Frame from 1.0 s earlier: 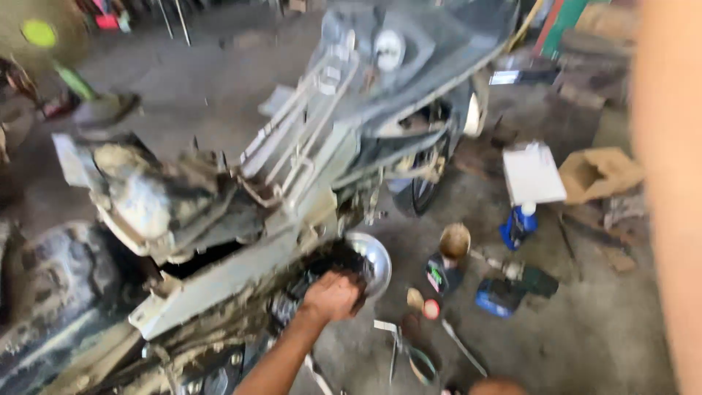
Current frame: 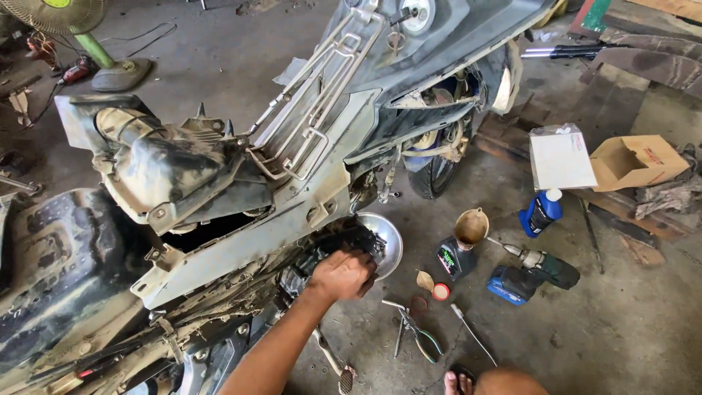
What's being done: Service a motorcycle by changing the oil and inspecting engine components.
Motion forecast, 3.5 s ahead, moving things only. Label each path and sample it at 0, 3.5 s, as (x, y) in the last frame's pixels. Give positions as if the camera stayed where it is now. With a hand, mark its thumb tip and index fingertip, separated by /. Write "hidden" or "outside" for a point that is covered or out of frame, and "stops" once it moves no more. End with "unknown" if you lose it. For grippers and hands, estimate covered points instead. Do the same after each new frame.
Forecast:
left hand: (369, 280)/(364, 274) outside/(363, 389)
right hand: (647, 180)/(664, 159) outside

